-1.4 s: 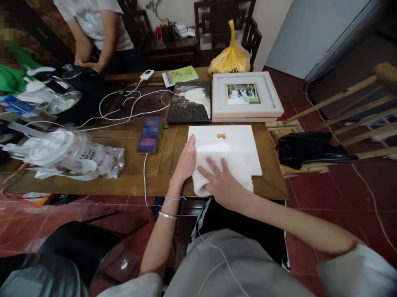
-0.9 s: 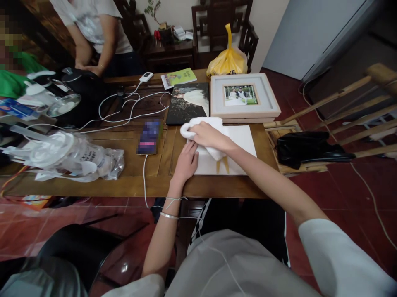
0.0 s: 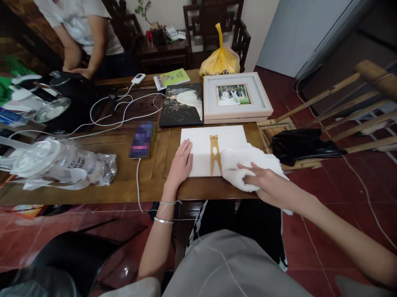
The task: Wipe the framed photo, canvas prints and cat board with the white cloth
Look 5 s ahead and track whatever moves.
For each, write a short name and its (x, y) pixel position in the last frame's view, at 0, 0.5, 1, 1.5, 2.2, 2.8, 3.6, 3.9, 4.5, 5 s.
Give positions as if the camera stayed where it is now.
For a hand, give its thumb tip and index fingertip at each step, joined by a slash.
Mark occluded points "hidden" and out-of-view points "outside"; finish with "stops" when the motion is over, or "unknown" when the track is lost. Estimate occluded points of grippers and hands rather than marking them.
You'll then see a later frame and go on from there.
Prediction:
white cloth: (251, 167) (241, 133) (248, 160) (229, 158) (223, 146) (221, 142) (210, 134) (192, 134) (252, 167) (283, 129)
right hand: (261, 186)/(241, 188) (245, 134)/(235, 140) (256, 171)/(236, 170) (219, 177)/(209, 177) (218, 162)/(205, 165) (210, 155)/(202, 154) (203, 143)/(195, 145) (189, 133)/(184, 137) (265, 184)/(244, 187) (296, 145)/(293, 146)

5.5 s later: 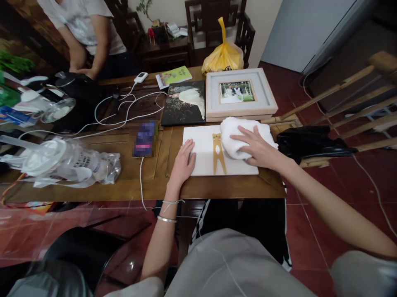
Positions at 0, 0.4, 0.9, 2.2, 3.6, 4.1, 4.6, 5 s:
white cloth: (246, 138) (252, 166) (245, 133) (225, 164) (216, 166) (195, 134) (248, 141) (261, 157)
left hand: (195, 153)/(197, 143) (195, 153)/(198, 143) (195, 154)/(198, 144) (193, 154)/(198, 144) (186, 148)/(190, 136) (195, 153)/(198, 144) stops
right hand: (248, 156)/(236, 157) (258, 188)/(247, 193) (247, 143)/(232, 138) (227, 183)/(213, 184) (215, 185)/(204, 188) (189, 131)/(186, 136) (248, 136)/(240, 137) (265, 154)/(250, 148)

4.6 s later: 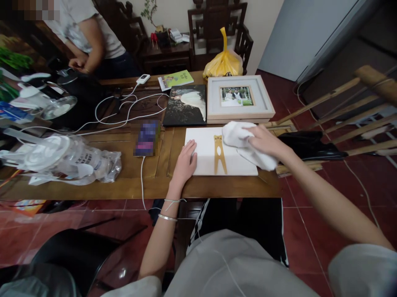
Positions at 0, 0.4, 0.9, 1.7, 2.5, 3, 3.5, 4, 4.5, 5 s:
white cloth: (248, 143) (260, 158) (250, 162) (247, 149) (251, 156) (245, 138) (256, 177) (244, 133) (255, 176) (237, 137)
right hand: (248, 138)/(240, 139) (264, 155)/(249, 149) (256, 173)/(242, 173) (242, 171)/(234, 168) (242, 170)/(233, 166) (241, 149)/(231, 148) (260, 199)/(242, 199) (241, 133)/(233, 133) (262, 199)/(245, 197) (228, 143)/(219, 140)

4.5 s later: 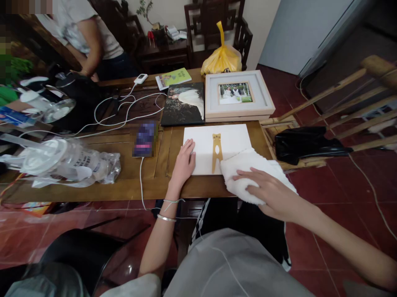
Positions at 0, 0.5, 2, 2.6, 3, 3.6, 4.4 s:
white cloth: (254, 175) (235, 135) (223, 139) (227, 150) (200, 133) (287, 155) (250, 166)
right hand: (262, 198)/(244, 197) (227, 141)/(218, 139) (211, 146)/(200, 143) (219, 160)/(209, 158) (194, 130)/(190, 133) (288, 143)/(286, 145) (246, 189)/(238, 187)

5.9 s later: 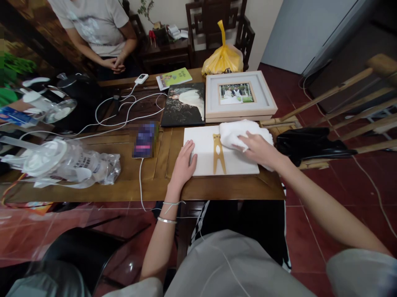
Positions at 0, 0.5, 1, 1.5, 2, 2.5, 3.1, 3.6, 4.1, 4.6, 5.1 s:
white cloth: (246, 139) (245, 155) (226, 159) (225, 139) (225, 170) (218, 143) (217, 139) (219, 132) (288, 132) (243, 142) (248, 166)
right hand: (239, 144)/(233, 144) (244, 161)/(233, 159) (214, 178)/(203, 177) (217, 150)/(203, 144) (221, 192)/(209, 191) (213, 155)/(200, 155) (222, 151)/(210, 146) (217, 128)/(211, 131) (290, 142)/(278, 137) (227, 160)/(227, 158) (242, 184)/(244, 190)

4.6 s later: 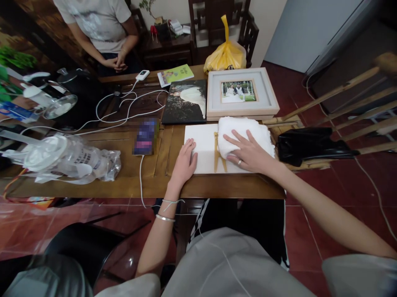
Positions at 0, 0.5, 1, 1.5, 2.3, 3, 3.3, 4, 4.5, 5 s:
white cloth: (245, 140) (249, 165) (244, 150) (244, 138) (247, 142) (243, 150) (229, 139) (221, 139) (226, 147) (205, 131)
right hand: (228, 158)/(228, 157) (243, 183)/(244, 189) (233, 167)/(235, 171) (243, 153)/(235, 158) (245, 154)/(235, 158) (244, 164)/(232, 168) (221, 148)/(208, 150) (212, 148)/(200, 149) (226, 159)/(214, 161) (203, 130)/(197, 130)

